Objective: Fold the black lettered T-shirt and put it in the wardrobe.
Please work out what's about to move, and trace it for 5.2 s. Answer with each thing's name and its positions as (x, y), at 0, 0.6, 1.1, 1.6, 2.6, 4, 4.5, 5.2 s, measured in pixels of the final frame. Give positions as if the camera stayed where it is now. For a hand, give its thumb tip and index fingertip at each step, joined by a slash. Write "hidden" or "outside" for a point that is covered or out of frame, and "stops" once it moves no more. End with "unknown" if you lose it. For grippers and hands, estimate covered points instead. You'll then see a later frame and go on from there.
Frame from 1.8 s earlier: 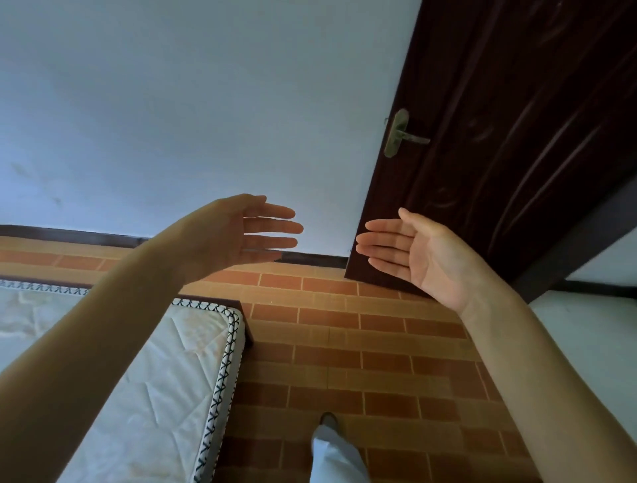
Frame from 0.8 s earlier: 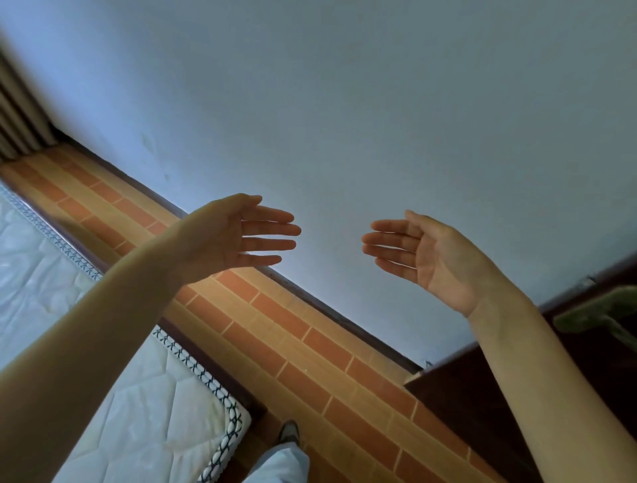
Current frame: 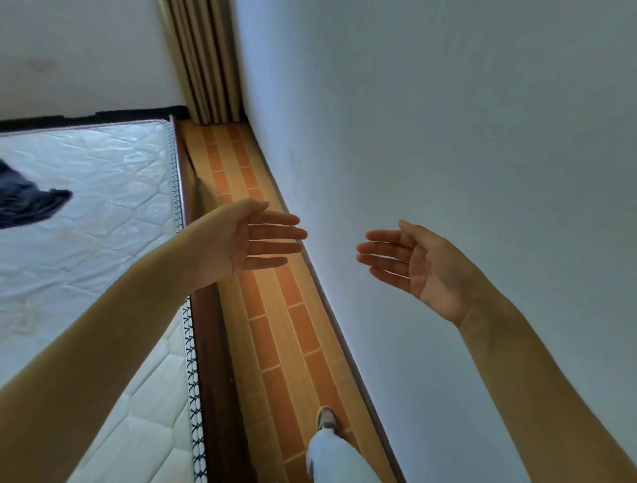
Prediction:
left hand: (270, 208)/(299, 227) (191, 122)/(218, 136) (141, 47)/(166, 62) (151, 7)/(171, 21) outside outside outside outside
right hand: (398, 225)/(365, 238) (287, 110)/(269, 130) (229, 41)/(214, 57) (224, 3)/(211, 16) outside outside outside outside

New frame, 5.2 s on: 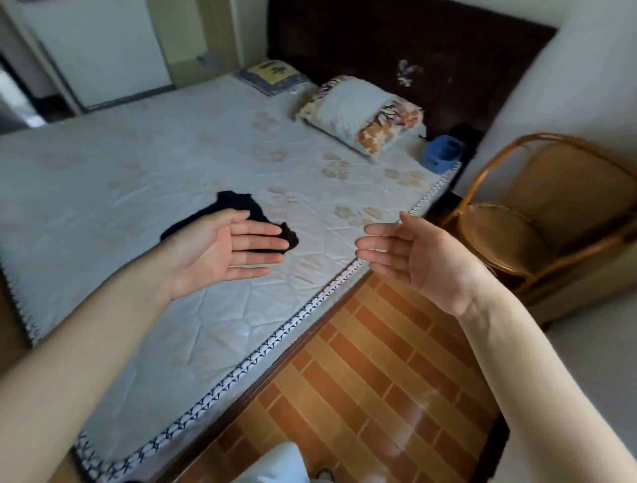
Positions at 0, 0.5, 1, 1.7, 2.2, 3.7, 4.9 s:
black T-shirt with pink lettering: (237, 211) (237, 211) (237, 211) (227, 212) (231, 232) (193, 110) (152, 96)
left hand: (252, 217)/(284, 237) (206, 168)/(232, 181) (202, 146)/(218, 157) (252, 208)/(247, 206) (255, 226)/(252, 225) outside outside
right hand: (399, 215)/(365, 233) (309, 149)/(290, 165) (281, 140)/(270, 152) (268, 205)/(273, 209) (268, 224)/(268, 224) outside outside

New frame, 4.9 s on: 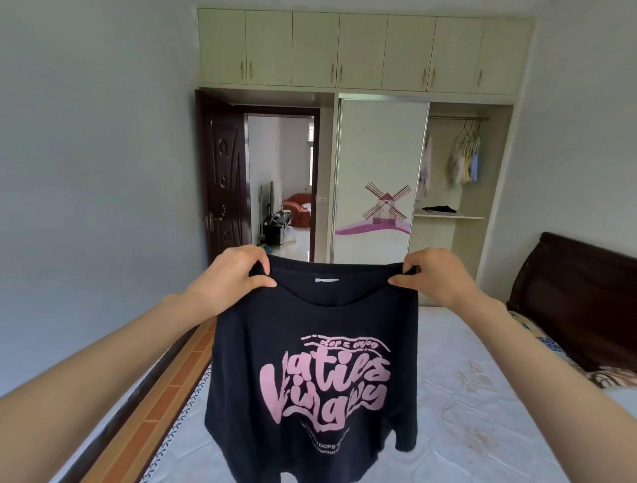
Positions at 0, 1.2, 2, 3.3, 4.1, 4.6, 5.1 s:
black T-shirt with pink lettering: (317, 383) (328, 425) (326, 429) outside outside outside outside
left hand: (276, 283)/(266, 275) (269, 322)/(274, 310) (275, 343)/(276, 341) outside outside outside outside
right hand: (389, 278)/(408, 281) (404, 326)/(395, 315) (399, 325)/(387, 330) outside outside outside outside

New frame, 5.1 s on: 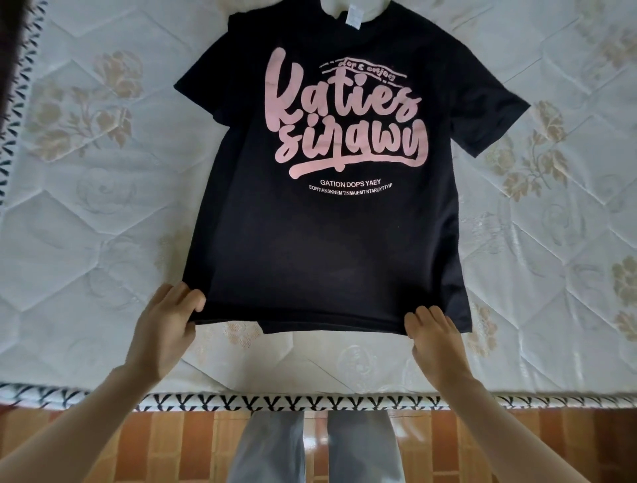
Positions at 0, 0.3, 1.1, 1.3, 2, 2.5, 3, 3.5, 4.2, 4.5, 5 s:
black T-shirt with pink lettering: (336, 179) (335, 177) (336, 180) (335, 180) (336, 179) (337, 184) (335, 188) (341, 177) (341, 178) (347, 176) (362, 171)
left hand: (172, 326)/(193, 313) (193, 310)/(190, 292) (228, 316)/(225, 317) (207, 324)/(214, 328) (278, 303)/(276, 314) (264, 326)/(269, 334) (243, 324)/(242, 328) (267, 295)/(277, 313) (462, 183)/(468, 146) (455, 162)/(468, 160) (512, 147)/(516, 143)
right hand: (430, 352)/(417, 335) (439, 332)/(460, 304) (419, 332)/(409, 340) (434, 340)/(416, 347) (368, 315)/(371, 324) (380, 335)/(378, 333) (388, 329)/(388, 340) (437, 307)/(423, 326) (516, 121)/(518, 136) (510, 102)/(518, 115) (546, 79)/(546, 87)

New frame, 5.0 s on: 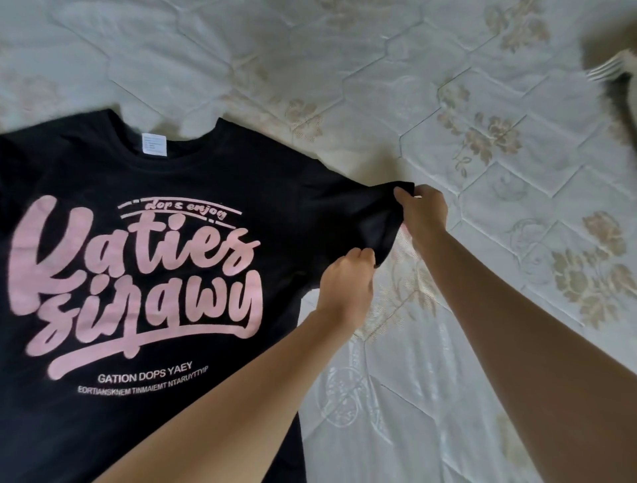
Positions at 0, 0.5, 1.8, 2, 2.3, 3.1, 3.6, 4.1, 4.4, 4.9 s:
black T-shirt with pink lettering: (149, 339) (110, 335) (116, 338) (127, 329) (131, 321) (53, 342) (65, 330) outside outside outside
left hand: (364, 274)/(365, 272) (234, 251)/(239, 251) (231, 257)/(218, 229) (264, 229)/(266, 197) (263, 213)/(254, 182) outside outside outside outside outside
right hand: (397, 188)/(400, 196) (247, 143)/(258, 133) (288, 268)/(300, 246) (269, 209)/(279, 179) (274, 209)/(287, 181) outside outside outside outside outside

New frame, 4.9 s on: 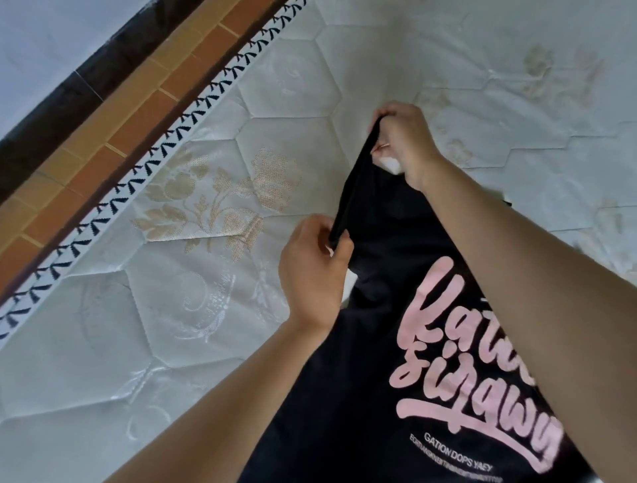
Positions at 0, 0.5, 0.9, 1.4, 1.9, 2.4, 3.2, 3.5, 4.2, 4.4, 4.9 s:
black T-shirt with pink lettering: (438, 383) (459, 394) (457, 399) (464, 401) (466, 404) (458, 423) (445, 431) (442, 418) (447, 425) (451, 431) (505, 427)
left hand: (342, 229)/(337, 236) (440, 308)/(451, 304) (368, 305)/(386, 291) (363, 303)/(371, 304) (410, 313)/(405, 281) (388, 383)/(392, 342) outside outside outside outside (337, 393)/(349, 411)
right hand: (391, 137)/(370, 127) (469, 217)/(479, 205) (465, 239)/(473, 222) (385, 239)/(388, 206) (413, 291)/(429, 262) (407, 395)/(427, 358) outside outside outside outside outside

